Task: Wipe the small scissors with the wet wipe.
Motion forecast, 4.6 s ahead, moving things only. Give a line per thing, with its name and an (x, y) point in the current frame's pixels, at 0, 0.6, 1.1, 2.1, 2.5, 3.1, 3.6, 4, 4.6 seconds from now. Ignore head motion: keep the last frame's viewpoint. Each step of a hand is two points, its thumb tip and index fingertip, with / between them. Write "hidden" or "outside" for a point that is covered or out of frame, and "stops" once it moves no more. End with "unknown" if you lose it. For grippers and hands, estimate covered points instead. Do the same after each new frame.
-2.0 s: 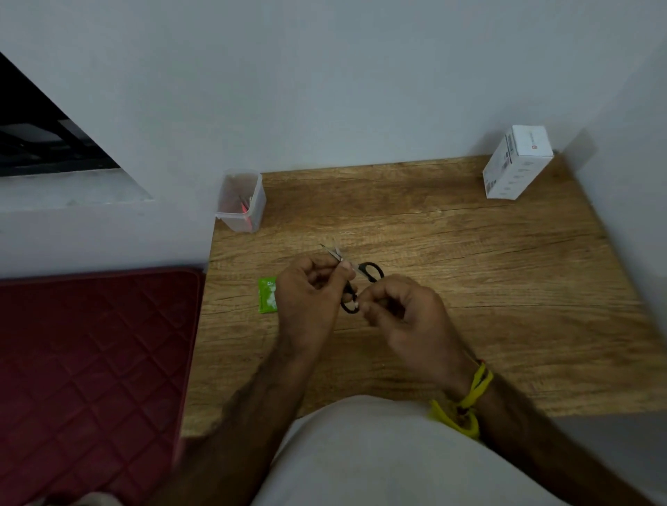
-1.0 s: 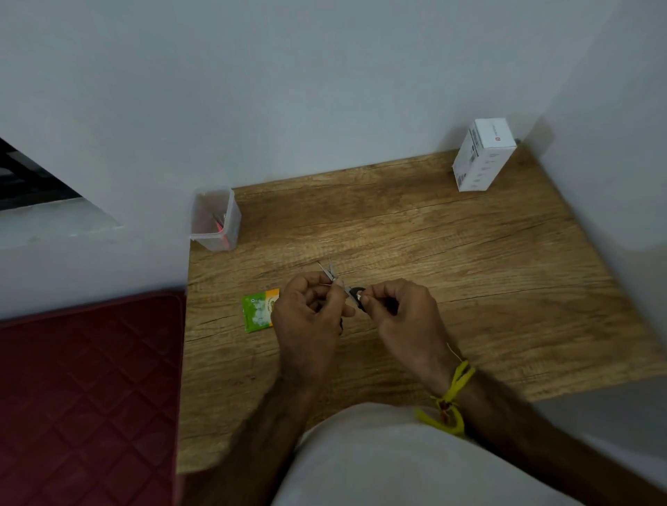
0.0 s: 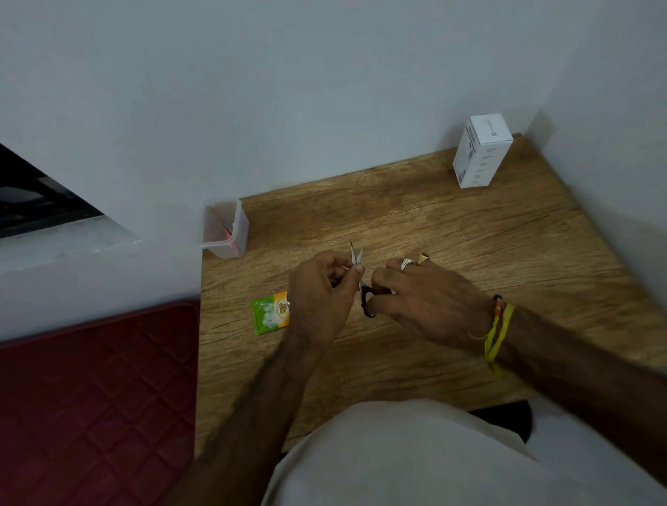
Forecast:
small black-handled scissors: (361, 280) (352, 289) (346, 276) (368, 327) (366, 325) (364, 308) (364, 307) (360, 316) (352, 297)
left hand: (358, 266)/(355, 265) (347, 273)/(343, 271) (340, 265)/(337, 267) (374, 318)/(378, 313) (365, 312)/(367, 303) (364, 291)/(356, 289) (362, 290)/(360, 283) (359, 303)/(354, 295) (348, 283)/(343, 286)
right hand: (386, 310)/(374, 309) (369, 314)/(367, 317) (373, 284)/(369, 288) (378, 323)/(366, 328) (378, 329)/(364, 329) (367, 333)/(362, 338) (385, 326)/(367, 323) (378, 327)/(363, 327) (368, 322)/(360, 327)

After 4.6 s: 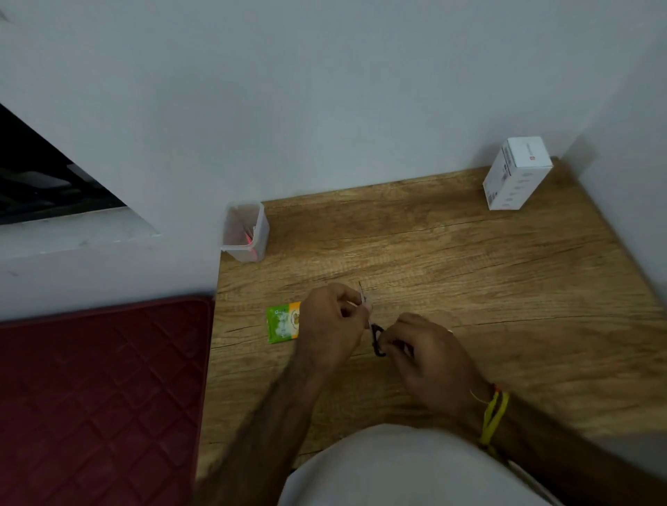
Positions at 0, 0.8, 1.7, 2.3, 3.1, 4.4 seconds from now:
small black-handled scissors: (371, 317) (365, 306) (370, 301) (352, 310) (332, 321) (304, 341)
small white wet wipe: hidden hidden (387, 308) (371, 325) (359, 329) (322, 300)
left hand: (368, 302)/(363, 305) (362, 295)/(362, 299) (368, 297)/(365, 301) (344, 302)/(339, 303) (331, 315)/(340, 316) (295, 330)/(303, 327)
right hand: (386, 345)/(378, 350) (381, 312)/(378, 328) (391, 306)/(383, 310) (376, 323)/(372, 328) (364, 327)/(359, 325) (323, 299)/(326, 303)

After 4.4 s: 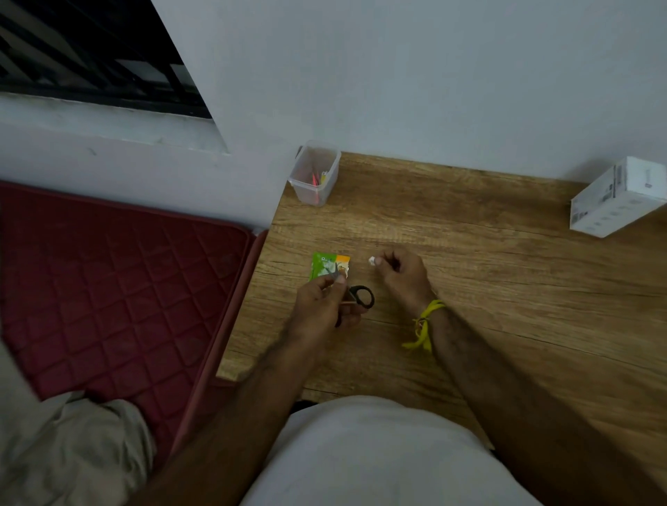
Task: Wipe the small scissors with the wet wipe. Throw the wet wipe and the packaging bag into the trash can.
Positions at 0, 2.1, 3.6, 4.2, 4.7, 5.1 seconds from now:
small black-handled scissors: (348, 291) (316, 178) stops
small white wet wipe: (372, 261) (356, 212) (409, 285) (417, 294) (412, 303) (422, 282)
green and orange wipe packet: (330, 266) (330, 266) (333, 272) (348, 287) (352, 299) (386, 288)
left hand: (343, 279)/(350, 279) (312, 162)/(300, 153) (341, 284)/(320, 246) (355, 300)/(343, 266) (368, 306)/(357, 286) (392, 299)/(389, 276)
right hand: (373, 260)/(375, 265) (358, 205)/(366, 208) (410, 285)/(407, 287) (420, 293)/(418, 293) (415, 301)/(412, 298) (426, 279)/(422, 276)

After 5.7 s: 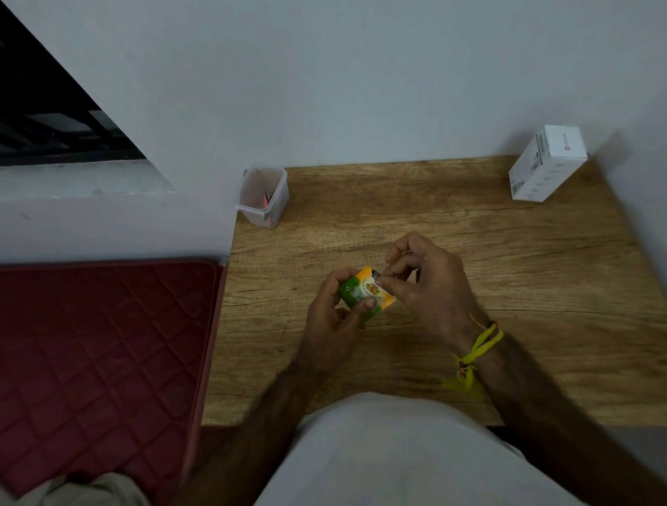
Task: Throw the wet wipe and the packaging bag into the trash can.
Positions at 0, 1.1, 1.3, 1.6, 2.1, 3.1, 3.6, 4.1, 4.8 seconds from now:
green and orange wipe packet: (366, 292) (347, 276) (348, 284) (367, 286) (507, 416) (436, 399) (425, 396) stops
left hand: (370, 299)/(363, 274) (331, 277)/(333, 275) (330, 283)/(332, 281) (340, 309)/(337, 290) (464, 394)/(468, 367) unknown
right hand: (377, 279)/(386, 264) (355, 277)/(359, 279) (354, 284)/(358, 285) (381, 294)/(382, 296) (533, 445)/(526, 444) unknown

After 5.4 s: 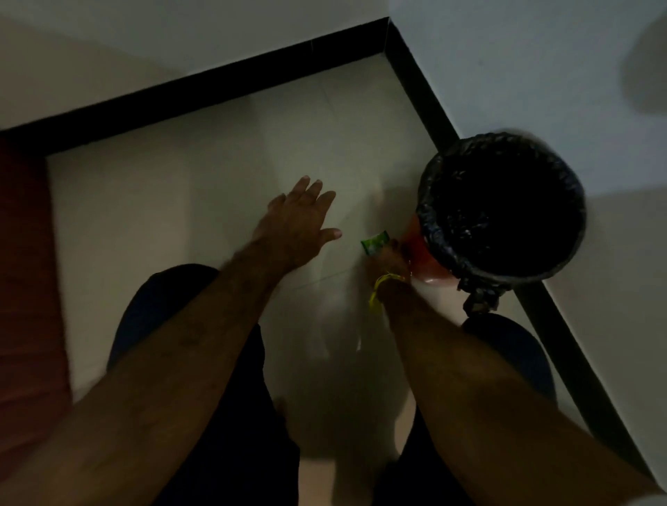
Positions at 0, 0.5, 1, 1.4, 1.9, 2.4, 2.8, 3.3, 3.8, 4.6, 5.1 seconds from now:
green and orange wipe packet: (375, 244) (371, 242) (366, 240) (492, 175) (436, 241) stops
left hand: (337, 229)/(329, 189) (337, 259)/(328, 222) (332, 236)/(332, 206) (441, 198)/(421, 180) (434, 199)/(404, 152) (463, 160)/(437, 100) unknown

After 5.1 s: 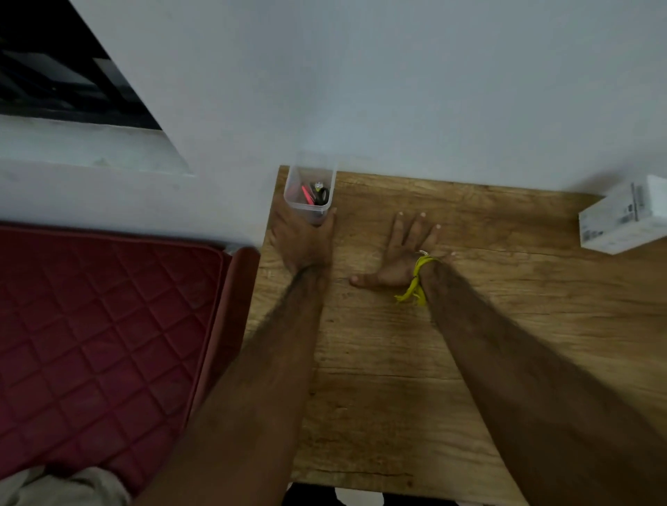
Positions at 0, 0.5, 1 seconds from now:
left hand: (336, 209)/(279, 194) (344, 223)/(274, 196) (380, 307)/(353, 279)
right hand: (346, 284)/(403, 217) (349, 286)/(405, 218) (421, 318)/(454, 268)

